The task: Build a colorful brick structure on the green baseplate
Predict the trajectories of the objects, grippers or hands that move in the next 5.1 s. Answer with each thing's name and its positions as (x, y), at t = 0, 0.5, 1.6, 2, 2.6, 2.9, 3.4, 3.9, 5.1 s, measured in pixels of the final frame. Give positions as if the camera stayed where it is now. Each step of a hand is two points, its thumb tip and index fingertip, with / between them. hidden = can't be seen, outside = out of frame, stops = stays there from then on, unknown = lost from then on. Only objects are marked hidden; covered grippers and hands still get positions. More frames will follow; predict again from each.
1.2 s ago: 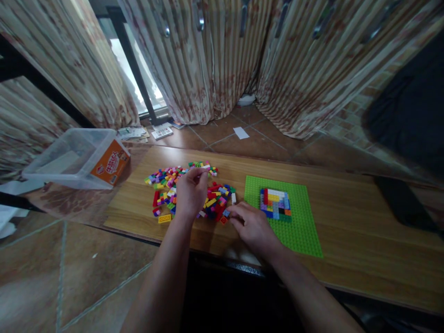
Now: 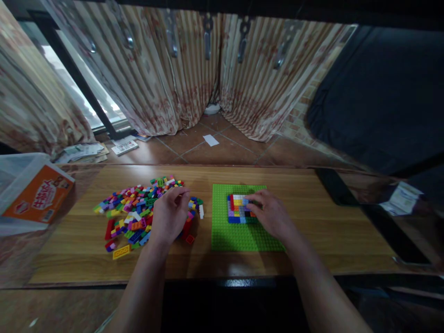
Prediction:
left hand: (189, 193)/(192, 196) (189, 194)/(191, 195) (189, 195)/(193, 197) (190, 194)/(193, 197) (240, 212)/(241, 198) (242, 202)/(246, 196) stops
right hand: (248, 204)/(243, 200) (251, 203)/(246, 201) (250, 203)/(244, 199) (249, 203)/(245, 198) (250, 203)/(246, 198) (248, 202)/(245, 198) (250, 202)/(246, 196) (258, 198)/(253, 195) (244, 201)/(243, 197)

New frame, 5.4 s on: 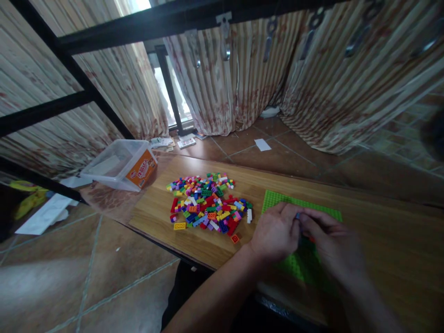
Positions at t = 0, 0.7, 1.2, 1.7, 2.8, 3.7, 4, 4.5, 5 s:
small light blue brick: (298, 216) (241, 228) stops
left hand: (297, 222)/(307, 214) (198, 193)/(205, 189) (191, 195)/(196, 192) (213, 176)/(214, 166) (234, 191)/(235, 183) (191, 202)/(196, 202) (178, 228)/(182, 222) (188, 221)/(186, 219) (249, 209)/(247, 208)
right hand: (300, 215)/(296, 210) (242, 230)/(239, 227) (246, 221)/(242, 221) (239, 228)/(233, 230) (260, 219)/(251, 221) (256, 224)/(251, 224) (256, 224)/(251, 224) (256, 221)/(248, 222) (259, 224)/(258, 209)

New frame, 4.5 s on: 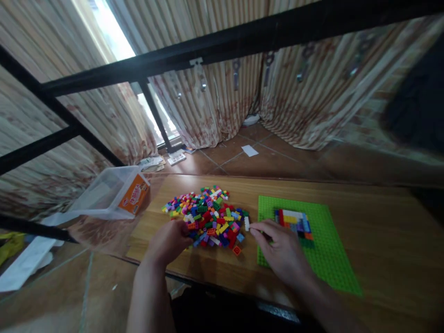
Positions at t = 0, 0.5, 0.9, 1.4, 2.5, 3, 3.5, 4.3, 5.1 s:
dark blue square brick: hidden (244, 214) (280, 224) (306, 220) (305, 221) (306, 222) stops
left hand: (190, 240)/(188, 239) (246, 219)/(245, 218) (286, 229)/(282, 229) (293, 232)/(283, 222) (289, 236)/(286, 228) (290, 237)/(287, 229) (290, 237)/(290, 232) (286, 238)/(286, 231) (286, 240)/(288, 234)
right hand: (255, 230)/(248, 232) (258, 233)/(255, 218) (278, 234)/(274, 218) (307, 226)/(302, 214) (307, 229)/(301, 214) (309, 215)/(305, 208) (304, 230)/(300, 214) (306, 227)/(300, 213) (305, 215)/(301, 211)

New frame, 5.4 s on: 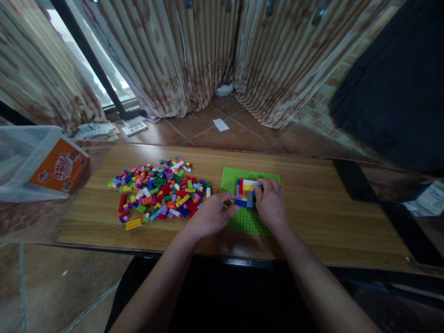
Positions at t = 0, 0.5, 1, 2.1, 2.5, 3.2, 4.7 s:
long red brick: (122, 203) (122, 203) hidden hidden (118, 206) (114, 204) (184, 196)
long yellow brick: (133, 224) (133, 224) (133, 224) (137, 213) (138, 206) stops
right hand: (257, 185)/(255, 181) (268, 181)/(260, 178) (250, 184)/(249, 177) (198, 216)/(199, 216) (194, 216)/(193, 212) (191, 216)/(195, 203) (195, 207)/(193, 194)

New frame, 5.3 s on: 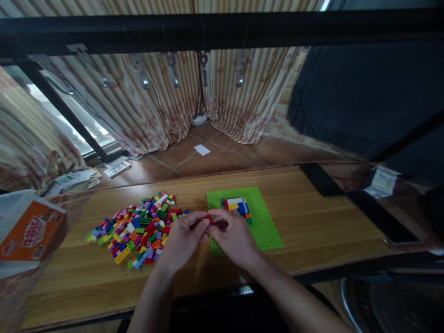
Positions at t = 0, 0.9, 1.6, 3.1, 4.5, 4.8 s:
long red brick: (210, 219) (248, 207) (248, 207) (246, 208) (247, 204) (247, 204)
left hand: (212, 222)/(215, 220) (232, 229)/(228, 209) (230, 230)/(226, 210) (230, 229)/(227, 210) (141, 215)/(141, 207) (139, 216)/(139, 209)
right hand: (211, 225)/(205, 215) (249, 200)/(243, 200) (246, 201)/(242, 200) (245, 199)/(240, 199) (184, 256)/(179, 248) (175, 260)/(167, 255)

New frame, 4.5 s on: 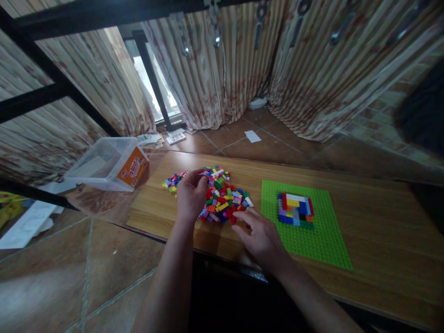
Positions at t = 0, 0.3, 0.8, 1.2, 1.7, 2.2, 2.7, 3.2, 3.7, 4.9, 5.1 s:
dark blue rectangular brick: hidden hidden (222, 214) (226, 207) (250, 196) (279, 204) (315, 215) (309, 214) (305, 213) stops
left hand: (208, 177)/(207, 171) (206, 178)/(205, 172) (214, 181)/(211, 174) (218, 183)/(216, 177) (248, 200)/(251, 193) (275, 209)/(279, 206) (297, 226)/(299, 216) (303, 228)/(299, 214) (304, 228)/(298, 213) unknown
right hand: (236, 225)/(231, 217) (227, 225)/(220, 218) (224, 220)/(222, 214) (230, 210)/(226, 209) (257, 199)/(250, 198) (285, 209)/(278, 202) (320, 219)/(313, 215) (317, 217)/(314, 213) (313, 213)/(311, 211) (311, 213)/(312, 214) (310, 213)/(311, 216)

